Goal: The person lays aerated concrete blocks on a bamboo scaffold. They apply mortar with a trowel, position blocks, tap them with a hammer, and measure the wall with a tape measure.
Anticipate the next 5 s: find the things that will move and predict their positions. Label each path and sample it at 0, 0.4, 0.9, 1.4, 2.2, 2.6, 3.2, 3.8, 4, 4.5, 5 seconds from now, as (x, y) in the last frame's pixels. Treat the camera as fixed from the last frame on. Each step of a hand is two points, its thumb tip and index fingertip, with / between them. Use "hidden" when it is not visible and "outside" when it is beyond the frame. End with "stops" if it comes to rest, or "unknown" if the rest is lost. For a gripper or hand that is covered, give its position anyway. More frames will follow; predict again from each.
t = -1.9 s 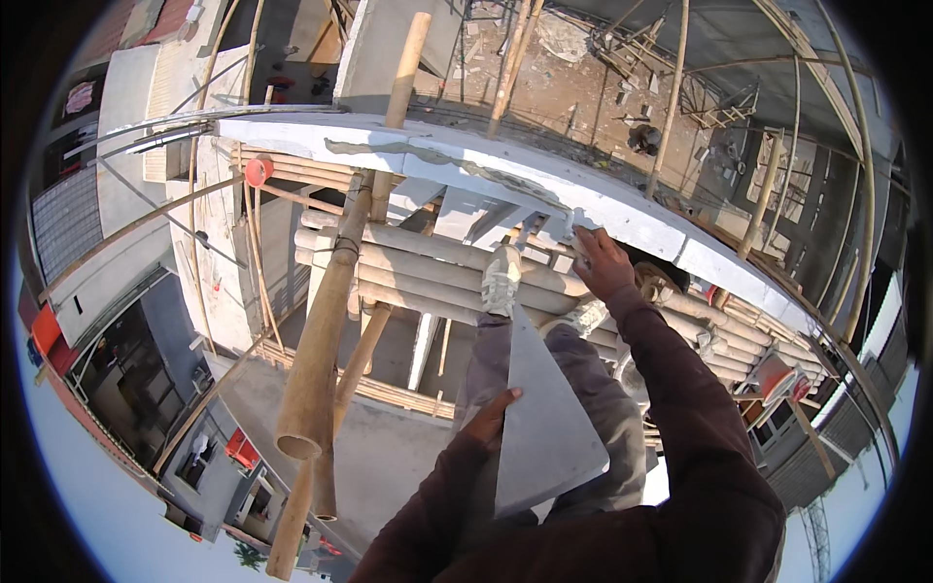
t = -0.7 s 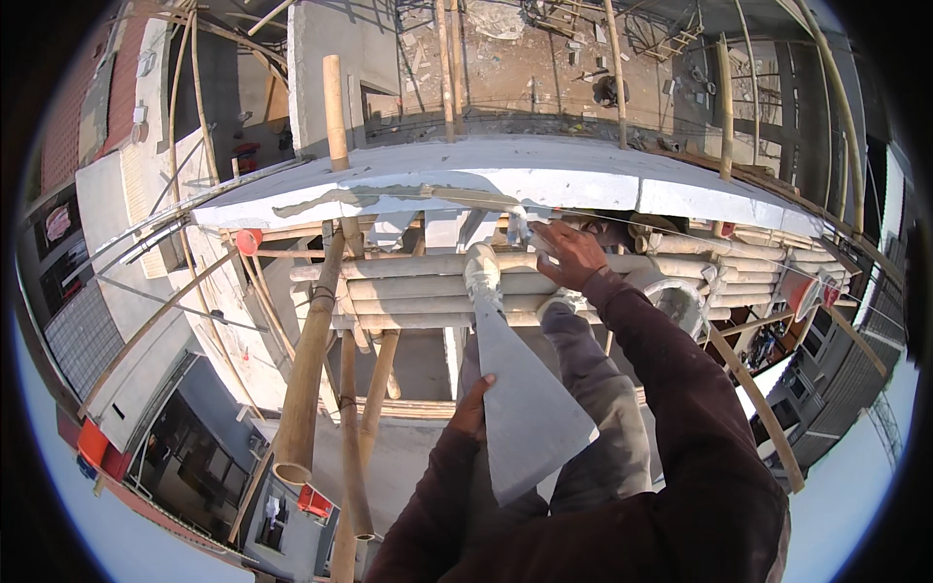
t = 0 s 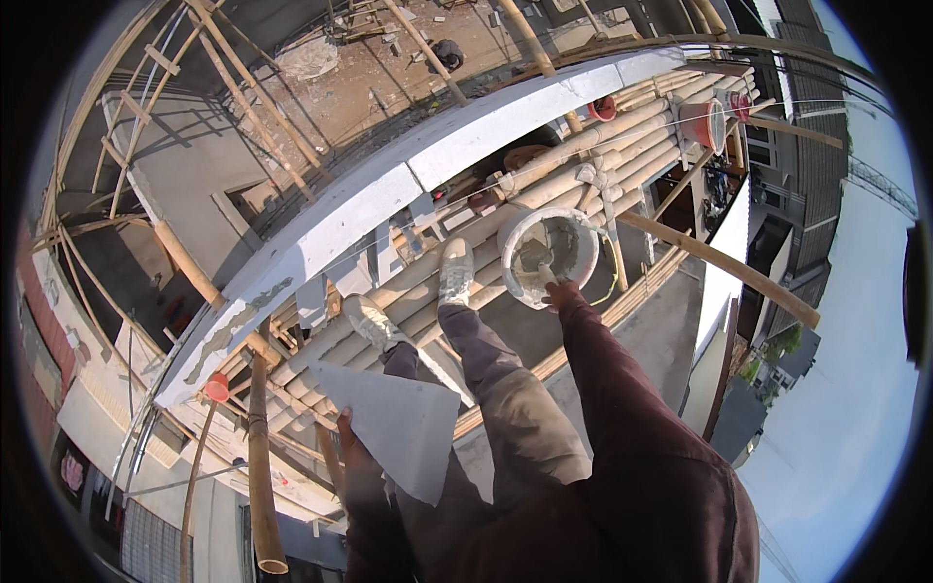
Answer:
triangular aerated concrete block: (401, 423) (394, 387) (305, 372) (247, 339) (239, 343) (243, 337) (245, 341) stops
left hand: (343, 409)/(366, 395) (343, 399)/(362, 382) (262, 375)/(277, 369) (208, 340)/(231, 342) (206, 383)/(209, 362) stops
right hand: (542, 283)/(544, 282) (540, 305)/(553, 275) (343, 351)/(306, 325) (283, 325)/(248, 295) (278, 321)/(243, 292) (280, 319)/(245, 290) (281, 306)/(247, 285) (273, 296)/(253, 285) (276, 299)/(257, 288) (281, 308)/(260, 291) (287, 310)/(265, 288)

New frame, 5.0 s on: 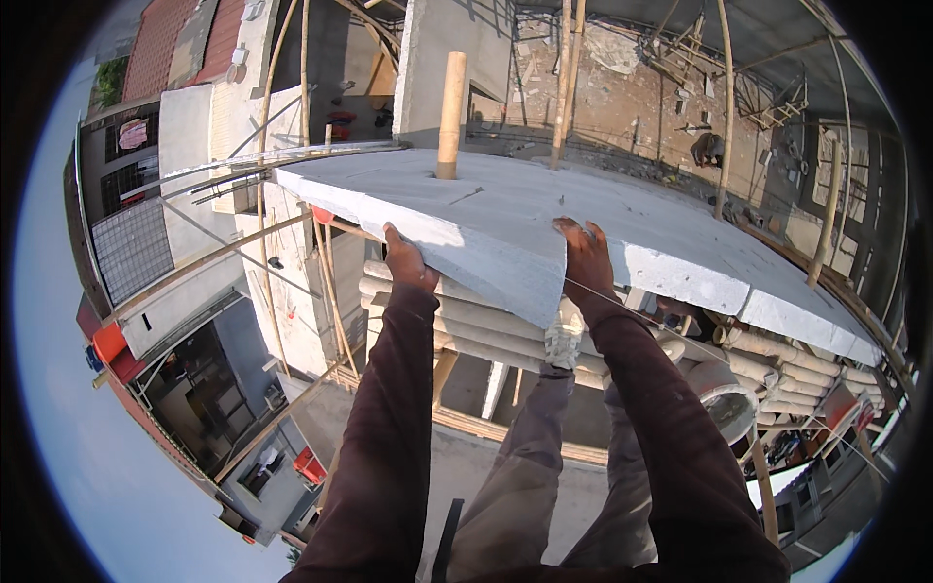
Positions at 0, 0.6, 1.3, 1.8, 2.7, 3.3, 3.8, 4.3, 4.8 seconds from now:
triangular aerated concrete block: (478, 245) (484, 240) (503, 213) (503, 221) (500, 224) (543, 188) (524, 199) (520, 208) (516, 208)
left hand: (387, 222)/(412, 215) (391, 221)/(416, 213) (394, 205)/(425, 205) (396, 209)/(425, 208) (398, 206)/(421, 207) (435, 191)/(421, 186) (419, 206)/(412, 193) (425, 198)/(423, 199) (430, 195)/(425, 191)
right hand: (548, 263)/(555, 226) (567, 250)/(560, 223) (591, 227)/(586, 211) (580, 229)/(578, 209) (579, 231)/(570, 211) (605, 221)/(606, 201) (600, 220)/(601, 202) (574, 255)/(581, 221) (571, 267)/(576, 217)

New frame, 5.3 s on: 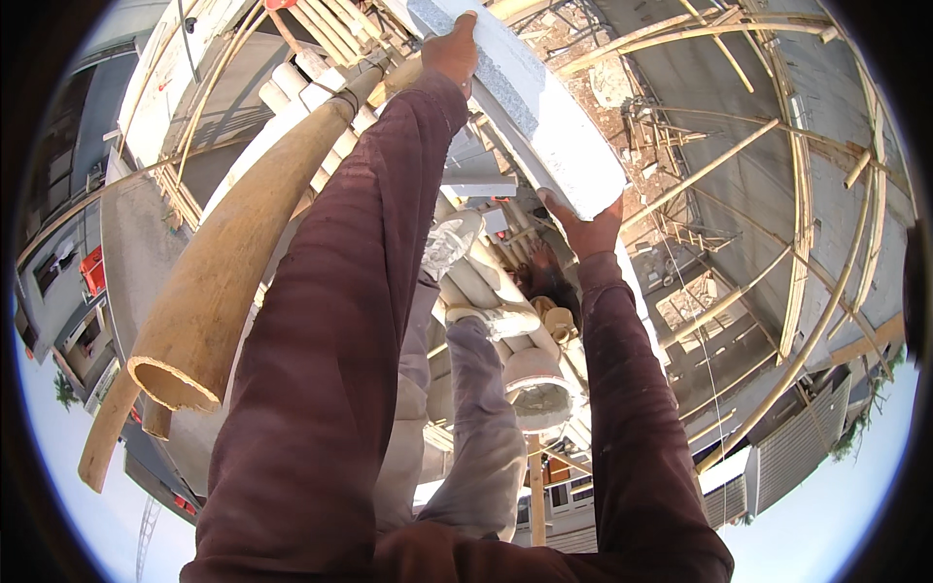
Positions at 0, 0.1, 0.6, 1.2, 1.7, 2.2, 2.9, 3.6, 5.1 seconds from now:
triangular aerated concrete block: (532, 109) (509, 118) (486, 96) (482, 84) (486, 40) (469, 2) (457, 49) (510, 96) (508, 76)
wooden-handled hammer: hidden hidden hidden (585, 444) (585, 444) (569, 411) (602, 467) (666, 292) (521, 26)
left hand: (468, 12)/(468, 33) (443, 17)/(449, 26) (467, 38)/(473, 49) (467, 45)/(450, 59) outside (477, 2)/outside (452, 12)/(413, 2) (553, 139)/(527, 126) (544, 105)/(522, 75)
right hand: (542, 198)/(592, 163) (535, 217)/(599, 175) (483, 380)/(517, 360) (510, 421)/(510, 420) (544, 427)/(539, 428) (543, 381)/(539, 388) (558, 441)/(561, 446) (647, 327)/(665, 285) (558, 66)/(553, 29)

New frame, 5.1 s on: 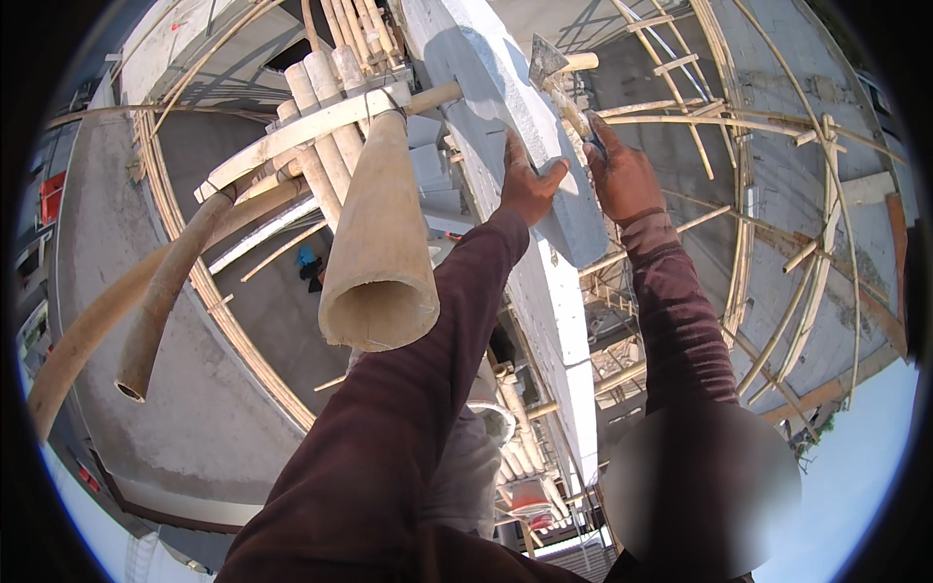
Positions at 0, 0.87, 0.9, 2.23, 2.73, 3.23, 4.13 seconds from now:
triangular aerated concrete block: (532, 138) (539, 158) (540, 158) (546, 168) stops
wooden-handled hammer: (571, 111) (563, 103) (570, 110) (532, 457) (492, 448) (496, 501) (479, 428)
left hand: (553, 170)/(545, 141) (547, 167)/(506, 128) (544, 166)/(503, 127) (439, 254)/(434, 251) (485, 426)/(474, 421) (492, 326)/(476, 317) (485, 290)/(474, 277)
right hand: (587, 150)/(592, 119) (581, 141)/(589, 118) (585, 145)/(593, 122) (459, 463)/(475, 442) (471, 437)/(447, 421) (475, 488)/(462, 482) (456, 423)/(457, 424)

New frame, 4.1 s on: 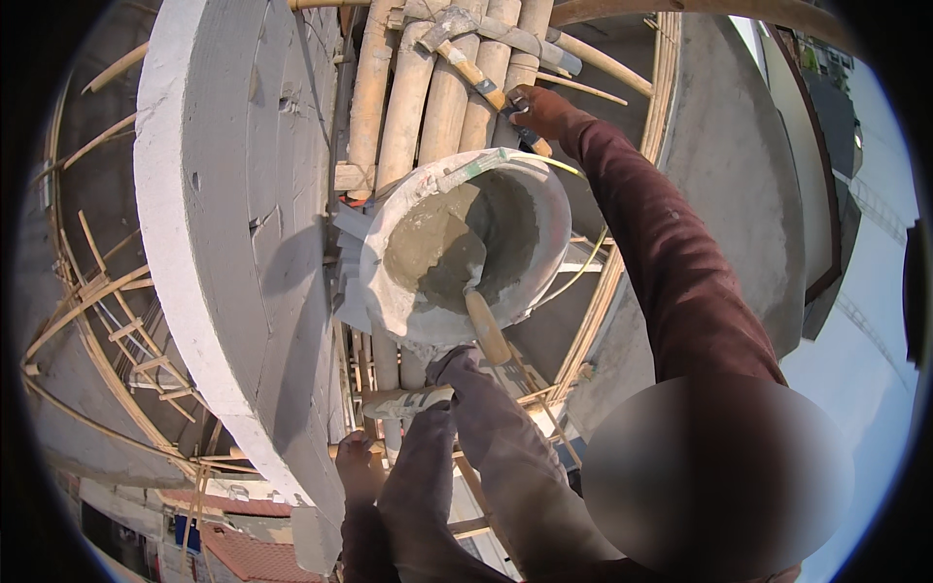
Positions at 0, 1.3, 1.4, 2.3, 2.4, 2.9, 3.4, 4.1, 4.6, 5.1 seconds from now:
mortar trowel: (472, 291) (473, 265) (487, 275) (328, 469) (313, 474) (313, 445) (317, 443) (446, 350) (448, 252) (459, 324)
left hand: (354, 437)/(361, 435) (445, 507)/(426, 503) (444, 507)/(425, 503) (441, 504)/(421, 496) (446, 504)/(426, 496) (479, 500)/(468, 494) (491, 500)/(475, 493) (470, 504)/(450, 495) (457, 511)/(437, 505) (459, 509)/(440, 502)
right hand: (509, 117)/(512, 93) (487, 280)/(496, 275) (487, 301)/(497, 294) (381, 479)/(364, 456) (362, 479)/(340, 462) (339, 437)/(325, 433) (353, 435)/(328, 429) (488, 400)/(493, 365) (468, 251)/(482, 244) (506, 370)/(511, 362)

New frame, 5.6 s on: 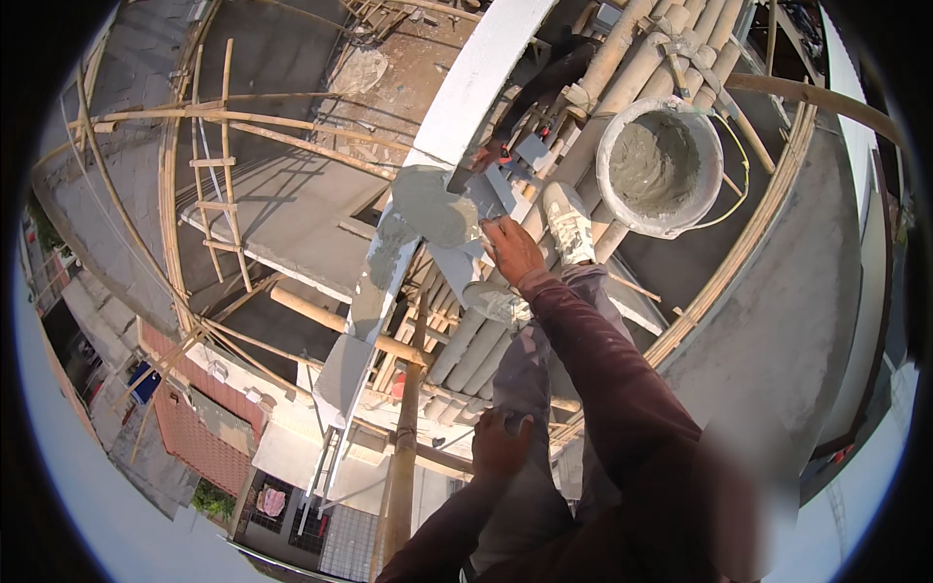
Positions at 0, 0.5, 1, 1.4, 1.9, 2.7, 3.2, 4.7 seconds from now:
mortar trowel: (449, 216) (447, 185) (664, 190) (633, 201) (588, 156) (470, 151) (530, 32) (651, 214)
right hand: (490, 253)/(487, 230) (513, 204)/(494, 182) (677, 216)/(686, 206) (639, 213)/(648, 223) (632, 217)/(623, 203) (522, 162)/(515, 142) (564, 53)/(566, 40) (663, 229)/(669, 236)

